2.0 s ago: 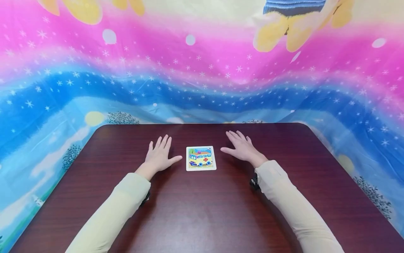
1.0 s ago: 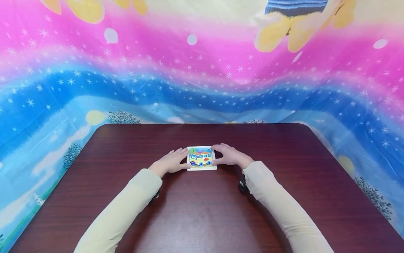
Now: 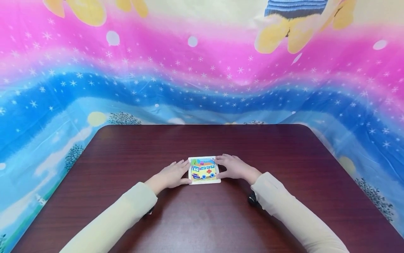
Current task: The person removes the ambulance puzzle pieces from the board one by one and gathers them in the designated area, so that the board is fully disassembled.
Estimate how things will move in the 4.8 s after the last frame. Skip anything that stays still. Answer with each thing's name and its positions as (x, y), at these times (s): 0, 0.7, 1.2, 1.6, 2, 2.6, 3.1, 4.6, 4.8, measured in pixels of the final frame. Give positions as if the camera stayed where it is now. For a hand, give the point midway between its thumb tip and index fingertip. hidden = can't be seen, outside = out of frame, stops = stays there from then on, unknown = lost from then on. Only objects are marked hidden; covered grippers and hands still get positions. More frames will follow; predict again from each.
green corner puzzle piece: (195, 162) (196, 166) (195, 167) (195, 167) (195, 166) (195, 166) (195, 166) (225, 161) (227, 162)
left hand: (193, 173) (194, 178) (194, 179) (195, 181) unknown
right hand: (217, 169) (217, 172) (201, 166) (198, 168) (198, 167) (198, 167) (198, 167) (229, 161) (231, 162)

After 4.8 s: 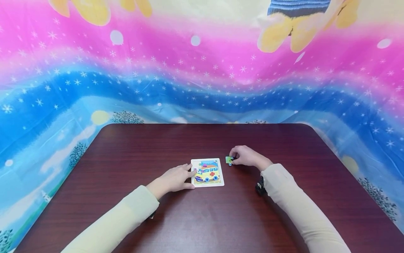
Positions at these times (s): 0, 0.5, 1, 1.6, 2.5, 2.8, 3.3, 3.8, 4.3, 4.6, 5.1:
blue and pink edge puzzle piece: (206, 164) (206, 164) (206, 164) (206, 164) (206, 164) (206, 164) (205, 164) (206, 162) (220, 156) (228, 153) (240, 154)
right hand: (233, 161) (234, 161) (230, 158) (211, 164) (203, 169) (203, 168) (205, 166) (209, 164) (222, 158) (231, 155) (243, 157)

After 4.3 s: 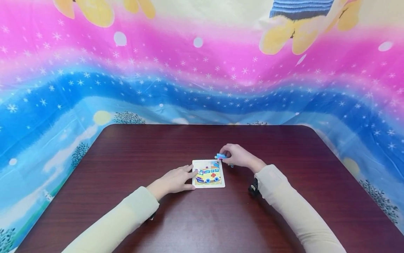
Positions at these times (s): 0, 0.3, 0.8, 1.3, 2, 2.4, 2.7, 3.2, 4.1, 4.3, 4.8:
blue and pink edge puzzle piece: (221, 157) (229, 154) (241, 155) (245, 159) stops
right hand: (223, 159) (232, 156) (244, 158) (248, 161) (248, 161) (242, 158) (232, 159) (222, 162) (215, 171) stops

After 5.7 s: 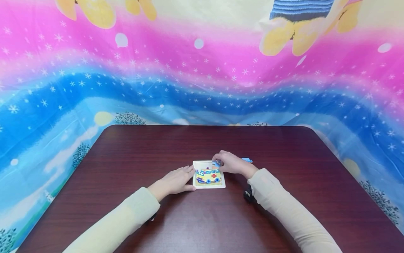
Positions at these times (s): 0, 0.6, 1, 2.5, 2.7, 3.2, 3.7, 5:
blue and orange corner puzzle piece: (217, 164) (225, 158) (237, 154) (261, 161) stops
right hand: (217, 166) (227, 159) (240, 155) (265, 162) (264, 162) (263, 159) (246, 155) (206, 171)

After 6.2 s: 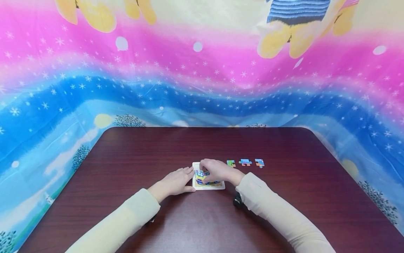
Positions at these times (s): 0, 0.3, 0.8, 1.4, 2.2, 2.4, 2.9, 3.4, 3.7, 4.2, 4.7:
ambulance windshield puzzle piece: (200, 174) (200, 174) (200, 173) (209, 170) (231, 171) (233, 174) (235, 177) stops
right hand: (204, 178) (204, 176) (204, 175) (213, 171) (235, 173) (238, 175) (239, 178) (239, 178) (236, 174) (223, 172) (213, 176)

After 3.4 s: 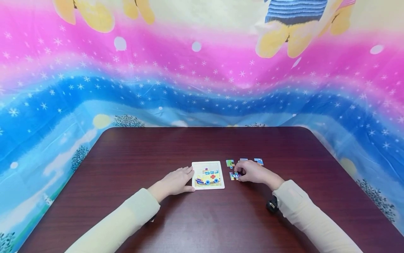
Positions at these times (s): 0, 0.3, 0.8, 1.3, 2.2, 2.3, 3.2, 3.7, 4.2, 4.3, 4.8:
yellow ambulance side puzzle piece: (208, 174) (208, 174) (208, 174) (208, 174) (207, 174) (208, 174) (214, 170) (232, 168) (247, 173) stops
right hand: (238, 177) (235, 174) (222, 172) (212, 175) (208, 176) (209, 176) (217, 171) (235, 168) (250, 172) stops

